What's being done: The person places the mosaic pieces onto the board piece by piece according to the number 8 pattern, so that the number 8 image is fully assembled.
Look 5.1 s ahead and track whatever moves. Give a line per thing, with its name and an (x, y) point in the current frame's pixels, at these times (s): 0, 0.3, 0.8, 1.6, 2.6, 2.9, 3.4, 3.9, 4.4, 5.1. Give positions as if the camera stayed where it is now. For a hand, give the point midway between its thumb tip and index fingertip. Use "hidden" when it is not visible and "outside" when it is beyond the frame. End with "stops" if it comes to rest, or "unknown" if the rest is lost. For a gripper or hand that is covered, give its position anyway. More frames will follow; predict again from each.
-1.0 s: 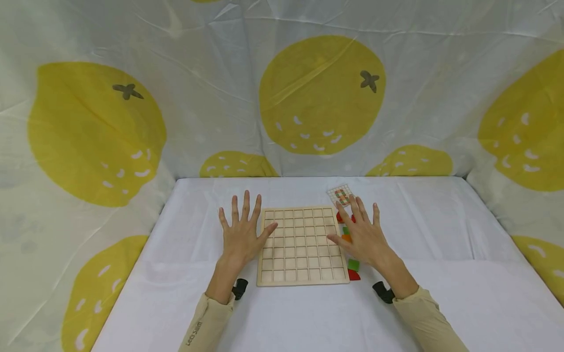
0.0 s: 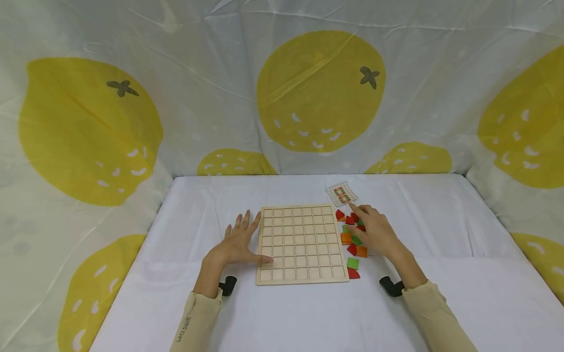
red quarter-circle tile: (339, 215) (339, 215) (339, 215) (340, 216) (342, 217) (342, 217) (333, 214) (314, 216) (309, 218) (307, 218)
left hand: (256, 236) (256, 242) (252, 248) stops
right hand: (340, 217) (339, 215) (333, 215) (334, 219) (336, 220) (336, 220) (326, 217) (307, 220) (303, 219) (301, 220)

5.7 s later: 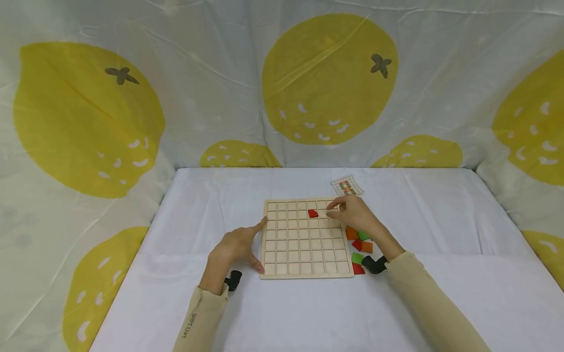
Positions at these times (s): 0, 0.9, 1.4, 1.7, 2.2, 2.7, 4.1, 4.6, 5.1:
right hand: (318, 213) (307, 215) (337, 211) (348, 216) (346, 217) (341, 215) (341, 218) (341, 217) (341, 213)

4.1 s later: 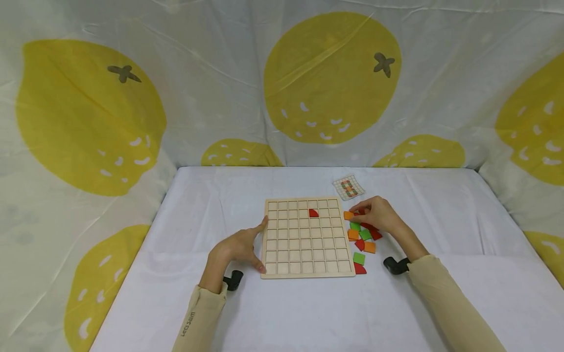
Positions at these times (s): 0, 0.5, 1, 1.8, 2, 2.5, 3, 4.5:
orange square tile: (349, 215) (349, 214) (348, 211) (312, 212) (308, 213) (306, 213) stops
right hand: (343, 217) (343, 217) (342, 212) (305, 213) (301, 214) (299, 213) (297, 214) (353, 216)

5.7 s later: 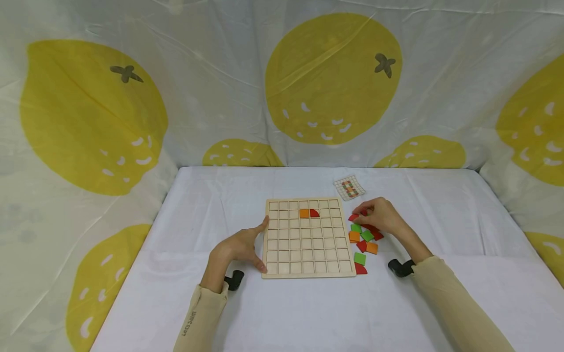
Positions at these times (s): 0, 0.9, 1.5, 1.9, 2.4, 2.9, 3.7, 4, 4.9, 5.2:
red quarter-circle tile: (353, 217) (353, 217) (352, 216) (339, 209) (306, 211) (298, 212) stops
right hand: (347, 219) (348, 219) (347, 218) (333, 212) (300, 213) (290, 215) (287, 215) (287, 214) (324, 211) (345, 214)

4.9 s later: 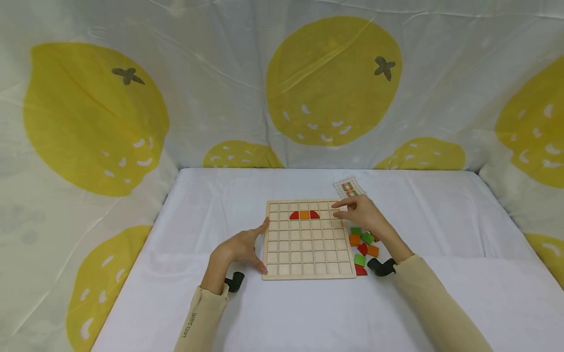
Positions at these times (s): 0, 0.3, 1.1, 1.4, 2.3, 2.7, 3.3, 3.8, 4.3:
green square tile: (372, 218) (372, 218) (372, 218) (371, 217) (371, 216) (374, 214) (349, 216) (321, 224) (320, 224)
right hand: (324, 212) (345, 215) (369, 221) (367, 219) (366, 218) (369, 218) (344, 219) (315, 225) (314, 225)

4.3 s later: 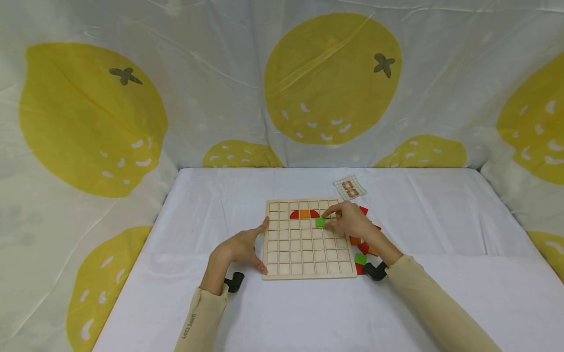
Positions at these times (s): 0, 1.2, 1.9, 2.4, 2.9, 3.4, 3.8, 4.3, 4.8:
red quarter-circle tile: (364, 210) hidden (363, 210) (361, 213) (359, 215) (357, 216) (354, 216) stops
right hand: (314, 224) (344, 219) (358, 214) (356, 214) (352, 217) (348, 218) (345, 220) stops

